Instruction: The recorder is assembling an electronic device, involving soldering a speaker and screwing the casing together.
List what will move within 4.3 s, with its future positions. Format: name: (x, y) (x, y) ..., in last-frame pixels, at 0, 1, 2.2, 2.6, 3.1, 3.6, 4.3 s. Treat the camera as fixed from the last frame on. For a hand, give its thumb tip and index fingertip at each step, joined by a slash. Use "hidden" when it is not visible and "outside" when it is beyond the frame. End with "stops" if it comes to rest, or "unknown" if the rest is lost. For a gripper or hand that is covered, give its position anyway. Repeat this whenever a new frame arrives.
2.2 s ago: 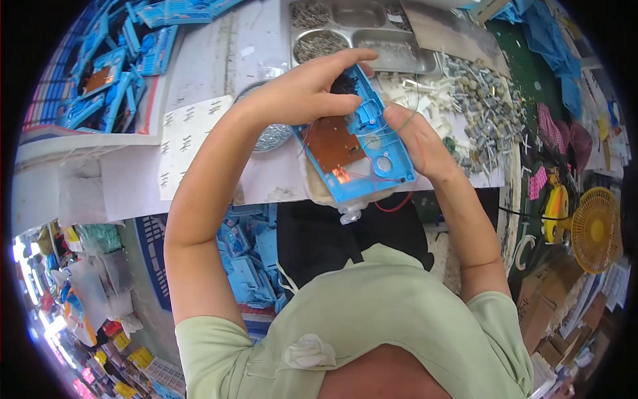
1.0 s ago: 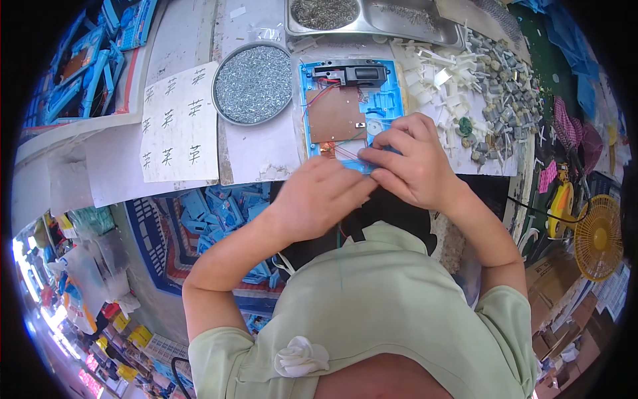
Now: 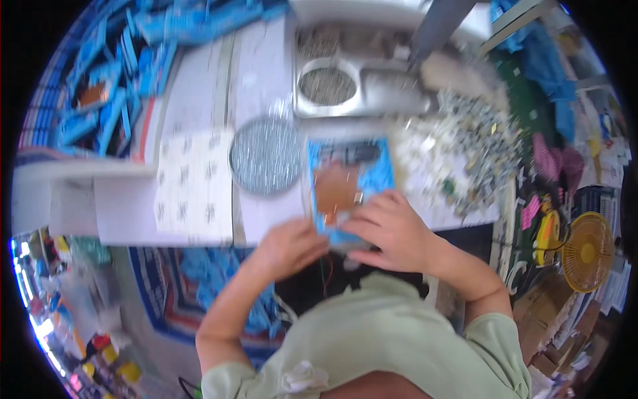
small round black speaker: hidden hidden (364, 225) (358, 224) (376, 214) stops
left hand: (322, 249)/(324, 239) (330, 249)/(330, 239) (330, 247)/(329, 237) (330, 247)/(330, 237) (330, 249)/(330, 237) (328, 247)/(328, 238) (409, 98)/(404, 93)

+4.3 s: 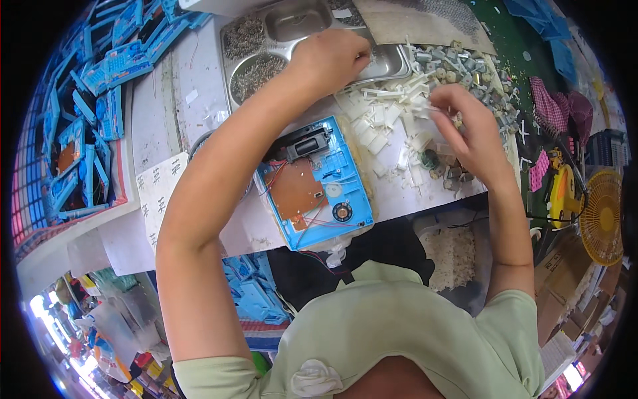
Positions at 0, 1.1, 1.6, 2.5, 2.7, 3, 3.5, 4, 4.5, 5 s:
white plastic lever piece: hidden (410, 202) (345, 240) (374, 187) (352, 187) (336, 190) (336, 188) (343, 187) stops
small silver motor: hidden hidden hidden hidden hidden hidden hidden hidden (432, 172) (476, 157)
left hand: (362, 64)/(356, 59) (318, 153)/(322, 120) (325, 235)/(326, 227) (333, 177)/(328, 173) (311, 180)/(308, 177) (314, 180)/(309, 179) (307, 180)/(304, 179) (315, 183)/(312, 179) (424, 156)/(406, 180) (467, 43)/(452, 36)
right hand: (436, 114)/(436, 109) (414, 208)/(411, 186) (368, 241)/(356, 232) (389, 189)/(387, 171) (374, 187)/(365, 174) (361, 187)/(351, 177) (359, 191)/(355, 178) (450, 134)/(456, 128) (420, 184)/(424, 145) (484, 171)/(483, 147)

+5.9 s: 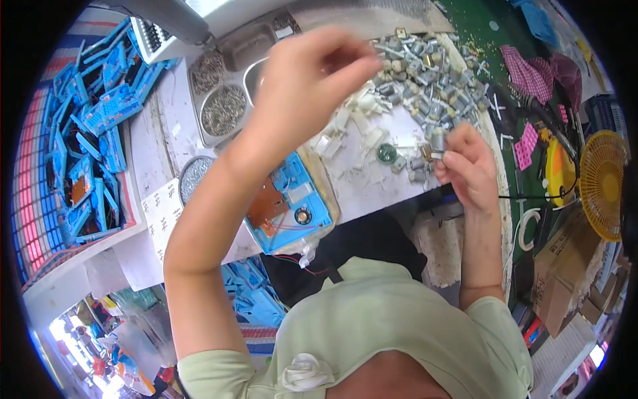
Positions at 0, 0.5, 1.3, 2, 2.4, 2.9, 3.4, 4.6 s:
small silver motor: (438, 143) (401, 148) (337, 195) (335, 178) (312, 180) (365, 150) (467, 6) outside
left hand: (368, 68)/(364, 58) (295, 225)/(291, 212) (329, 218)/(320, 199) (266, 199)/(271, 181) (284, 200)/(281, 182) (192, 109)/(201, 105) (195, 100)/(195, 109) (193, 104)/(194, 112)
right hand: (446, 156)/(447, 144) (411, 156)/(396, 138) (341, 213)/(323, 181) (340, 196)/(324, 161) (317, 201)/(302, 161) (364, 171)/(359, 131) (459, 8)/(461, 1) outside

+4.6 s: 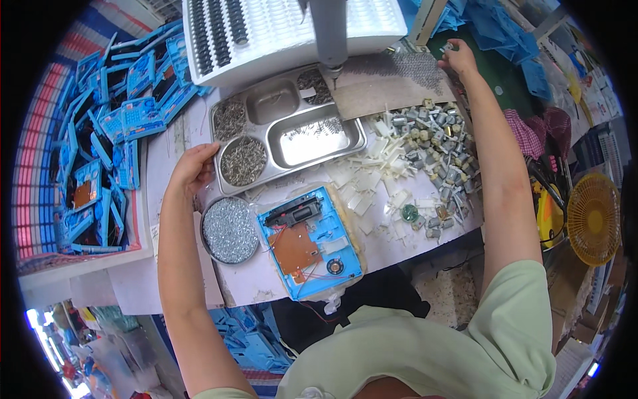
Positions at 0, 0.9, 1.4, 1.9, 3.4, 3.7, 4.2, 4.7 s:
small silver motor: (449, 48) (444, 47) (443, 51) (474, 49) (416, 207) (410, 207) (358, 254) (338, 259)
left hand: (217, 142)/(217, 151) (211, 141)/(208, 152) (212, 140)/(209, 150) (198, 140)/(204, 146) (329, 279)/(330, 269) (340, 280)/(338, 269) (326, 288)/(328, 280) (329, 281)/(326, 268)
right hand: (446, 51)/(447, 41) (441, 50)/(443, 40) (442, 52)/(445, 43) (470, 54)/(473, 43) (426, 211)/(413, 195) (414, 221)/(403, 198) (362, 267)/(348, 238) (344, 271)/(328, 241)

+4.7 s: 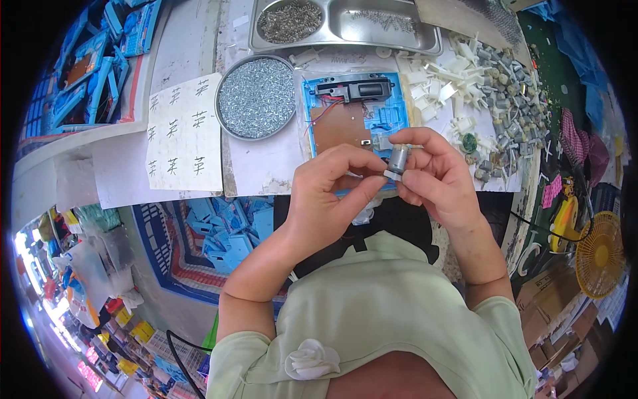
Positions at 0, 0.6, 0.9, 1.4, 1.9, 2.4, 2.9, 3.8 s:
small silver motor: (398, 160) (397, 173) (396, 184) (399, 187) (446, 142) (392, 117) (382, 118) (385, 117)
left hand: (376, 183)/(379, 166) (382, 187)/(379, 167) (375, 187)/(374, 177) (375, 191)/(377, 181) (390, 142)/(388, 129) (352, 160)/(350, 143) (333, 136)/(329, 134) (355, 130)/(357, 112)
right hand: (405, 175)/(389, 135) (401, 190)/(399, 154) (404, 193)/(408, 180) (409, 195)/(410, 187) (444, 152)/(453, 133) (398, 123)/(400, 106) (390, 115)/(383, 101) (383, 112)/(381, 106)

